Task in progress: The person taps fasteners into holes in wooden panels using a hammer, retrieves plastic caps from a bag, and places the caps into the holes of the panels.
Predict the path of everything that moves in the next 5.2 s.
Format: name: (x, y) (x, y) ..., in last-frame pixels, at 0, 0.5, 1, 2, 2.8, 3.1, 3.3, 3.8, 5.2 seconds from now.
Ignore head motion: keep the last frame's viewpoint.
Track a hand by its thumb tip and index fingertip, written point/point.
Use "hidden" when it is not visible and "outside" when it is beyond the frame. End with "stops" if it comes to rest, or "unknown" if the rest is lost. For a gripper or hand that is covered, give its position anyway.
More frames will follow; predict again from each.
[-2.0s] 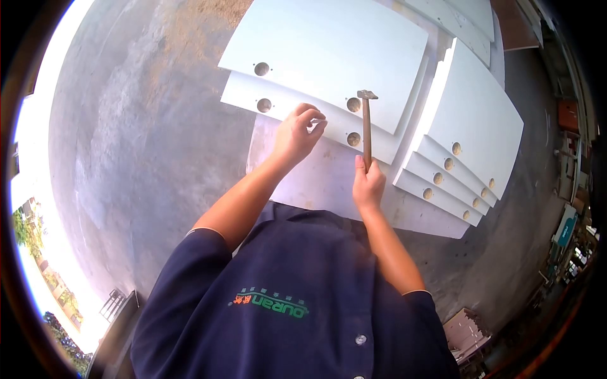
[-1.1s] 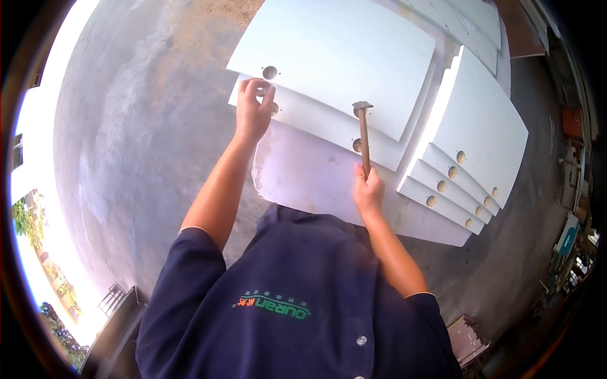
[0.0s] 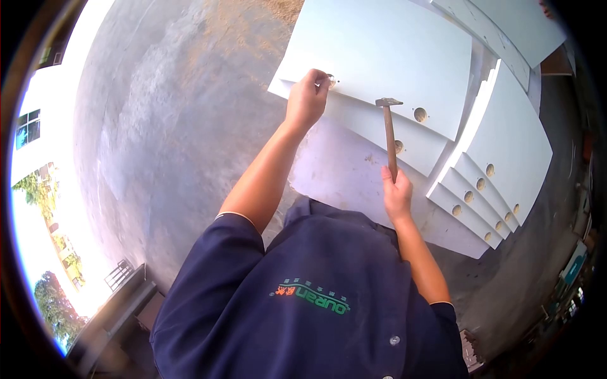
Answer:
wooden-handled hammer: (390, 137) (377, 126) (358, 108) (359, 96) (347, 95) (340, 102) (344, 99) (342, 92) (435, 208)
left hand: (328, 82)/(326, 79) (333, 84)/(332, 82) (331, 85)/(330, 82) (309, 87)/(305, 84) (314, 81)/(313, 79) (312, 81)/(310, 79) (306, 86)/(303, 83) (296, 107)/(293, 105) (376, 180)/(372, 175)
right hand: (383, 166)/(387, 180) (372, 158)/(376, 169) (357, 137)/(366, 149) (357, 126)/(365, 141) (349, 126)/(357, 138) (344, 125)/(355, 138) (344, 125)/(354, 139) (341, 123)/(352, 134) (421, 232)/(416, 232)

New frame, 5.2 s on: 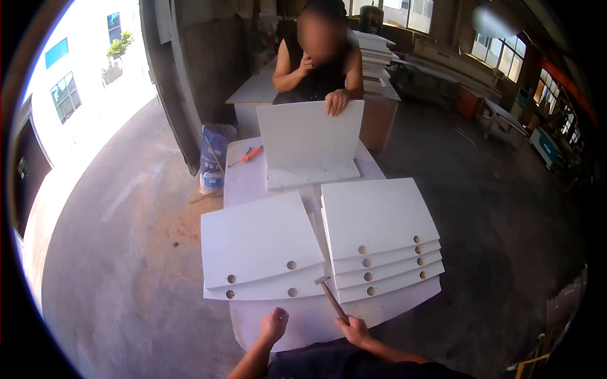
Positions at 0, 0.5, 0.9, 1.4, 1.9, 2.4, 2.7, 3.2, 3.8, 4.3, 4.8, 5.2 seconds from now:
wooden-handled hammer: (334, 301) (371, 302) (384, 307) (368, 308) (354, 308) (328, 312) (328, 312) (336, 316) (336, 316) (379, 304) (405, 312) (418, 314)
left hand: (288, 315)/(284, 314) (311, 332)/(304, 332) (310, 329)/(303, 330) (309, 331)/(305, 330) (303, 325)/(301, 324) (277, 332)/(276, 329) (250, 313)/(246, 304) (234, 291)/(225, 276) (241, 299)/(235, 281) (315, 340)/(312, 337) outside (323, 364)/(319, 364)
right hand: (336, 320)/(342, 324) (375, 321)/(378, 324) (387, 325)/(390, 327) (372, 327)/(375, 327) (360, 328)/(365, 329) (335, 329)/(343, 334) (333, 330)/(342, 335) (339, 334)/(346, 335) (340, 334)/(349, 337) (383, 319)/(387, 322) (410, 329)/(410, 330) (419, 331)/(422, 334)

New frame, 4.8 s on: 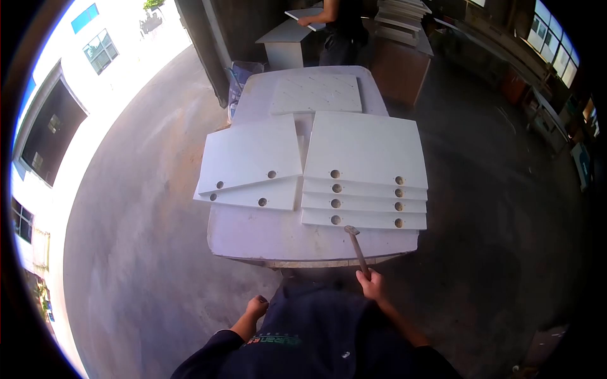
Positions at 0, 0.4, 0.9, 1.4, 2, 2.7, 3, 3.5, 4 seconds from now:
wooden-handled hammer: (359, 252) (375, 262) (388, 277) (413, 296) (490, 301) (502, 314) (517, 274) (552, 130) (541, 94)
left hand: (267, 302)/(265, 302) (273, 285)/(271, 285) (277, 285)/(278, 284) (317, 280)/(313, 279) (427, 271)/(424, 273) (554, 153)/(553, 154) (553, 138)/(553, 138) (550, 118)/(550, 118) (538, 102)/(539, 101)
right hand: (357, 273)/(361, 276) (371, 282)/(373, 288) (380, 295)/(381, 300) (403, 314)/(400, 321) (482, 314)/(476, 316) (493, 318)/(495, 320) (509, 281)/(512, 284) (550, 138)/(550, 140) (541, 104)/(541, 105)

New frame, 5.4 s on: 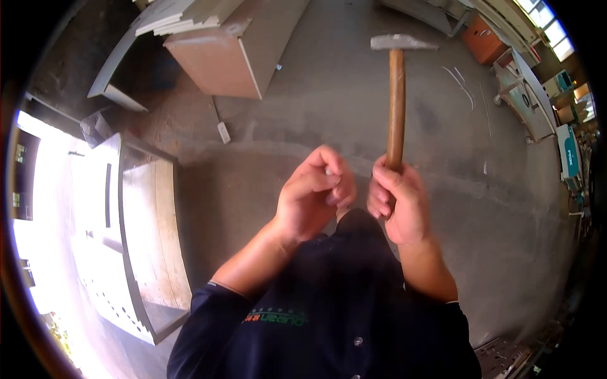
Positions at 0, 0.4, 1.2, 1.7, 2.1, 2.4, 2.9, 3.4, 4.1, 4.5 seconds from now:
wooden-handled hammer: (396, 109) (402, 126) (392, 53) (390, 8) outside outside outside outside outside outside
left hand: (334, 175)/(333, 174) (293, 162)/(288, 153) (304, 57)/(304, 64) (315, 12)/(313, 15) (319, 1)/(319, 5) outside outside outside outside outside
right hand: (377, 166)/(381, 174) (395, 146)/(400, 150) (392, 60)/(396, 62) (389, 10)/(391, 12) outside outside outside outside outside outside

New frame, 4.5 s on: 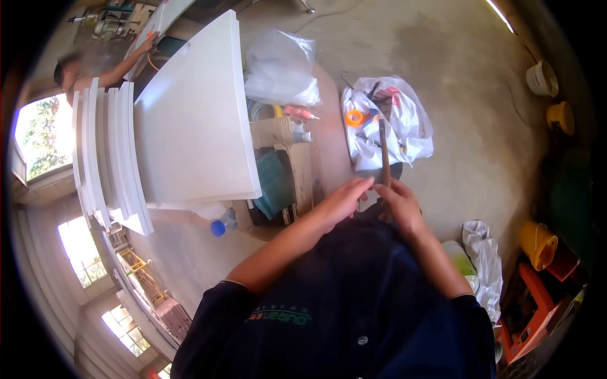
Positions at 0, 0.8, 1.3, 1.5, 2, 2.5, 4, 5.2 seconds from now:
wooden-handled hammer: (385, 156) (365, 177) (360, 188) (362, 191) (367, 195) (381, 201) (376, 191) (361, 222)
left hand: (367, 178)/(373, 189) (369, 172)/(381, 184) (363, 186)/(374, 198) (366, 193)/(375, 204) (373, 203)/(379, 209) (387, 209)/(393, 214) (381, 197)/(388, 202) (364, 227)/(372, 236)
right hand: (378, 185)/(377, 189) (385, 141)/(387, 144) (356, 146)/(358, 148) (378, 138)/(380, 136) (382, 113)/(380, 108) (382, 122)/(379, 112) (383, 114)/(384, 111) (401, 135)/(412, 123)

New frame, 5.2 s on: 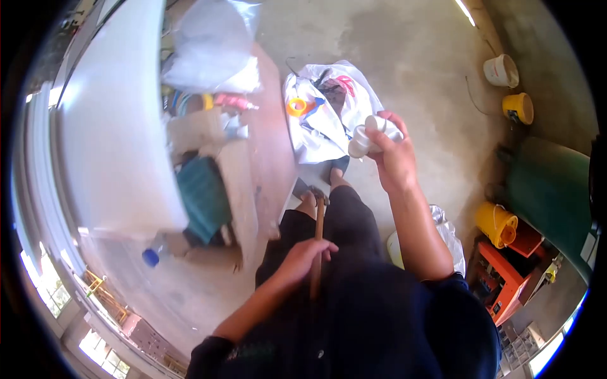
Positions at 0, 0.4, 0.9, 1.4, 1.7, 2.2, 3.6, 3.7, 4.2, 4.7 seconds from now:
wooden-handled hammer: (319, 235) (315, 271) (226, 292) (155, 325) (138, 341) (111, 327) hidden hidden (83, 267) hidden
bunch of white plastic caps: (373, 135) (340, 222) (177, 334) (131, 321) (120, 305) (93, 295) (71, 263) (69, 261) (61, 248) (55, 239)
left hand: (323, 242)/(334, 251) (320, 278)/(329, 292) (240, 301)/(246, 309) (151, 322)/(155, 325) (135, 341)/(140, 340) (110, 328)/(111, 326) (109, 284)/(109, 284) (103, 280)/(104, 280) (82, 267)/(83, 267) (82, 261)/(82, 261)
right hand: (370, 130)/(381, 116) (345, 225)/(350, 184) (169, 337)/(159, 316) (125, 323)/(121, 312) (115, 306)/(113, 298) (89, 296)/(88, 291) (70, 264)/(69, 259) (68, 262)/(67, 258) (60, 248)/(60, 245) (54, 240)/(54, 236)

